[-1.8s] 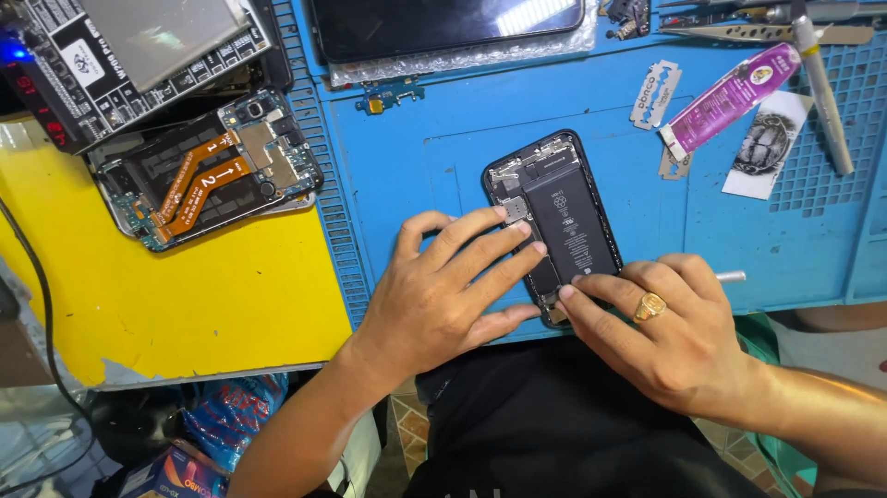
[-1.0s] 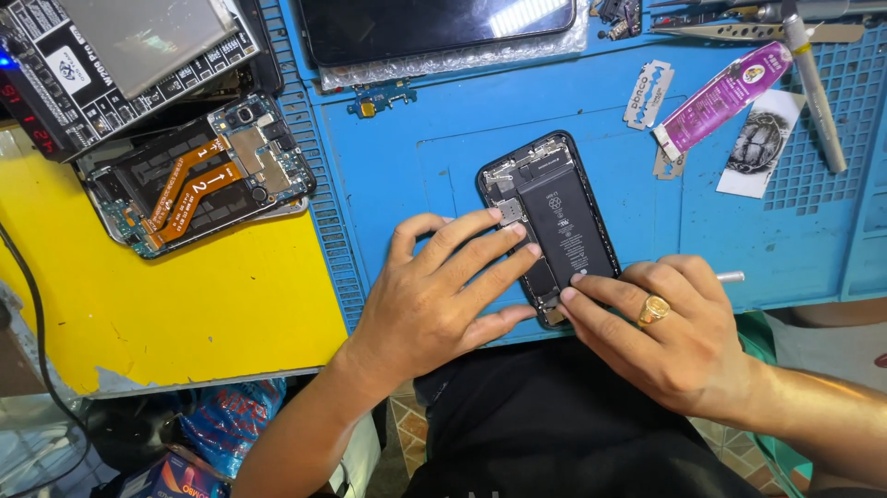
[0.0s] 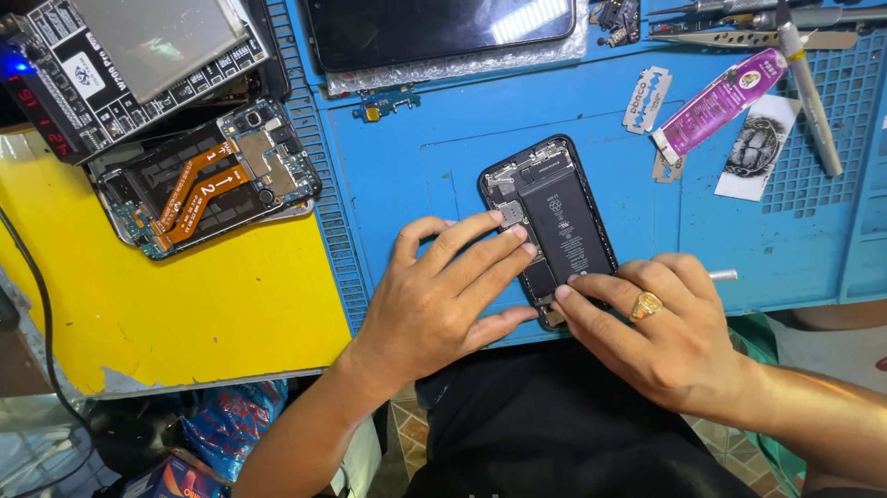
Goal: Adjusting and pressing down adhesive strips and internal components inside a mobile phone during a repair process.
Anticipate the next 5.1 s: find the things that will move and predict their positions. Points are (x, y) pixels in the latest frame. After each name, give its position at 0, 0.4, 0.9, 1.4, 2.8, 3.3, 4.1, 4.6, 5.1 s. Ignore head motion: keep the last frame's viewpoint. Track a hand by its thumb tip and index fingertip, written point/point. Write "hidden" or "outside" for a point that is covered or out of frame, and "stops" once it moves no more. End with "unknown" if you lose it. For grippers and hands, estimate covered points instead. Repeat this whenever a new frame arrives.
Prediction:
silver craft knife: (646, 288) (646, 291) (645, 285) (637, 281) (626, 233) (630, 230) (624, 229) (620, 219) (640, 217)
left hand: (537, 303)/(532, 252) (535, 303)/(530, 250) (535, 300)/(537, 243) (535, 311)/(532, 265) (485, 243)/(494, 240) (511, 236)/(507, 233) (430, 250)/(440, 251) (355, 286)/(349, 282) (399, 371)/(367, 404)
right hand: (561, 309)/(564, 293) (566, 315)/(567, 299) (562, 307)/(564, 292) (561, 302)/(565, 287) (567, 245)/(550, 235) (579, 240)/(562, 229) (570, 239)/(557, 228) (579, 237)/(573, 230) (590, 225)/(586, 226)

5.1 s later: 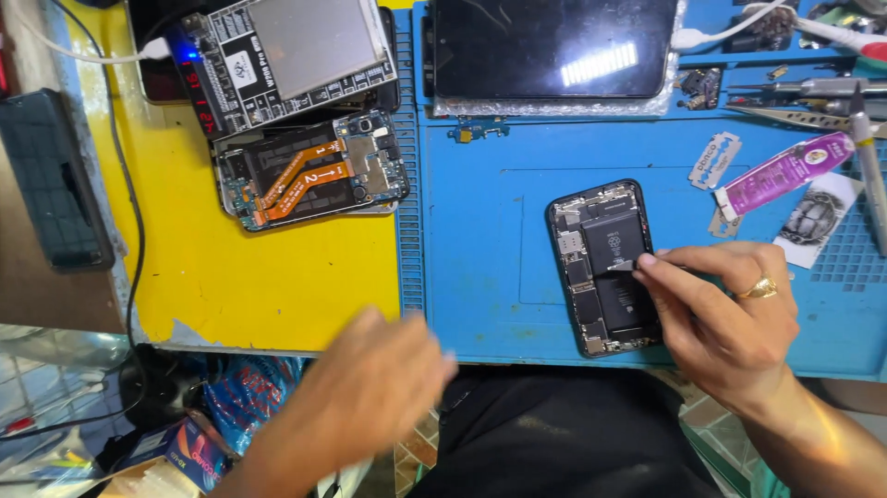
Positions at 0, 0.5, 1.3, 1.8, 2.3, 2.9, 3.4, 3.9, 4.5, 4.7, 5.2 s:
silver craft knife: (700, 261) (733, 252) (694, 318) (696, 317) (695, 312) (690, 307) stops
left hand: (453, 364)/(419, 388) outside (580, 322)/(587, 298) stops
right hand: (649, 262)/(646, 262) (676, 246)/(682, 252) (640, 353)/(619, 332) (644, 359)/(615, 331) (643, 359)/(618, 337) (640, 354)/(614, 331) stops

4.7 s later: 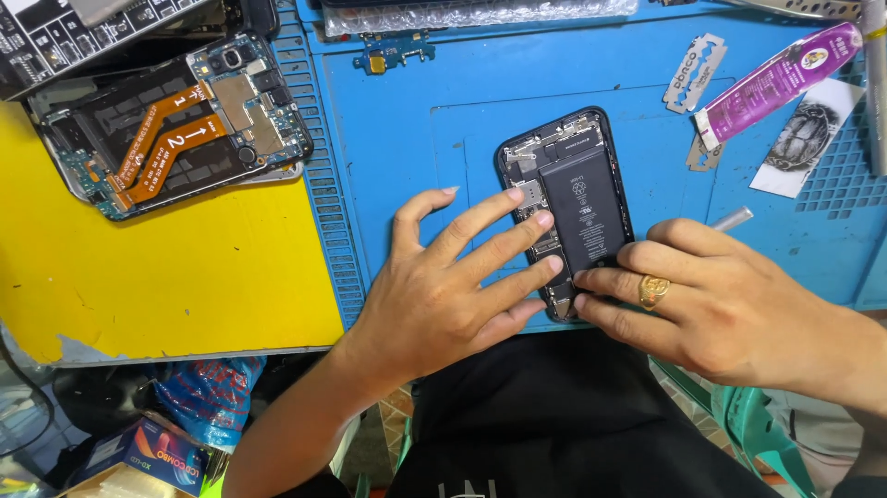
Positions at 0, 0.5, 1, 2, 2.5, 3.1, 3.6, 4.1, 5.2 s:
silver craft knife: (661, 260) (663, 262) (662, 265) (662, 271) (677, 268) (689, 256) (688, 250) (691, 253) (664, 267)
left hand: (546, 292)/(551, 268) (544, 294)/(554, 268) (546, 295)/(553, 269) (549, 296)/(555, 269) (550, 297)/(556, 270) (564, 346)/(564, 320) (575, 331)/(558, 344) (566, 332)/(560, 329) (554, 303)/(555, 279)
right hand: (609, 315)/(577, 298) (609, 319)/(578, 295) (605, 318)/(576, 296) (595, 312)/(572, 292) (604, 320)/(588, 295) (613, 307)/(603, 277) (609, 297)/(606, 277) (613, 304)/(608, 278) (610, 317)/(578, 296)

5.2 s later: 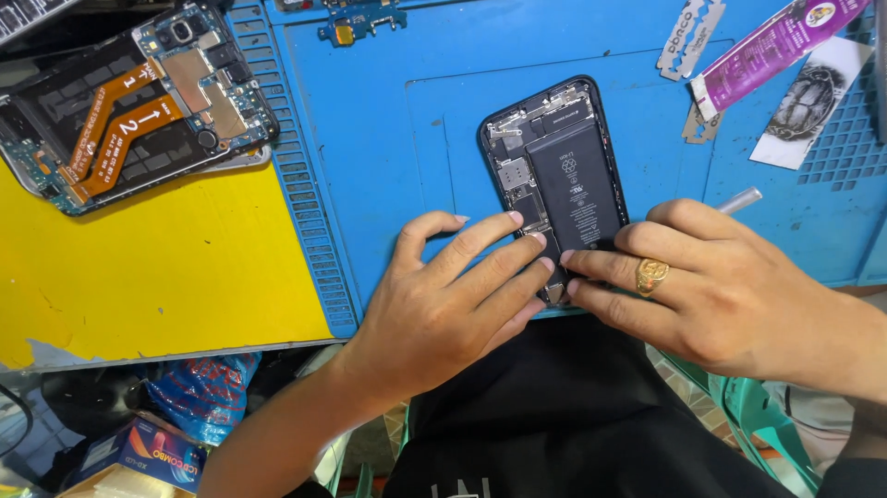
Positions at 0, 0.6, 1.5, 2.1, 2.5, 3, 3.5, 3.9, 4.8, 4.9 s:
silver craft knife: (661, 246) (656, 253) (659, 252) (699, 238) (698, 236) (665, 264) (669, 266) (667, 264) (661, 250) (664, 259)
left hand: (546, 288)/(546, 262) (540, 285)/(544, 263) (553, 312)/(551, 287) (559, 296)/(556, 306) (518, 336)/(490, 339) (550, 292)/(541, 269) (553, 292)/(542, 262) (550, 289)/(549, 252) (553, 298)/(546, 240) (552, 299)/(543, 242)
right hand: (605, 301)/(572, 280) (601, 298)/(562, 273) (580, 301)/(574, 280) (614, 285)/(608, 256) (614, 286)/(610, 256) (611, 300)/(575, 280) (601, 297)/(576, 282) (592, 296)/(576, 280) (575, 280)/(566, 260) (582, 292)/(570, 272)

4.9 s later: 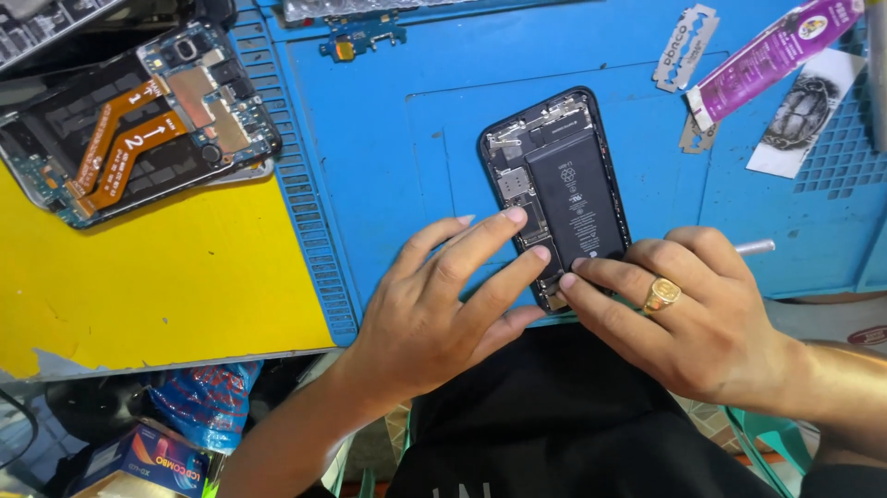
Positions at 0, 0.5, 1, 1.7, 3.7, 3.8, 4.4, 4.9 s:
silver craft knife: (661, 268) (655, 237) (646, 209) (639, 167) hidden hidden outside outside
left hand: (551, 308)/(541, 253) (538, 295)/(513, 288) (536, 288)/(526, 258) (493, 269)/(505, 257) (644, 212)/(617, 250) (657, 221)/(626, 249) (706, 237)/(642, 246) (693, 241)/(645, 237)
right hand: (580, 301)/(568, 282) (565, 271)/(560, 244) (548, 238)/(548, 218) (540, 187)/(543, 170) unknown

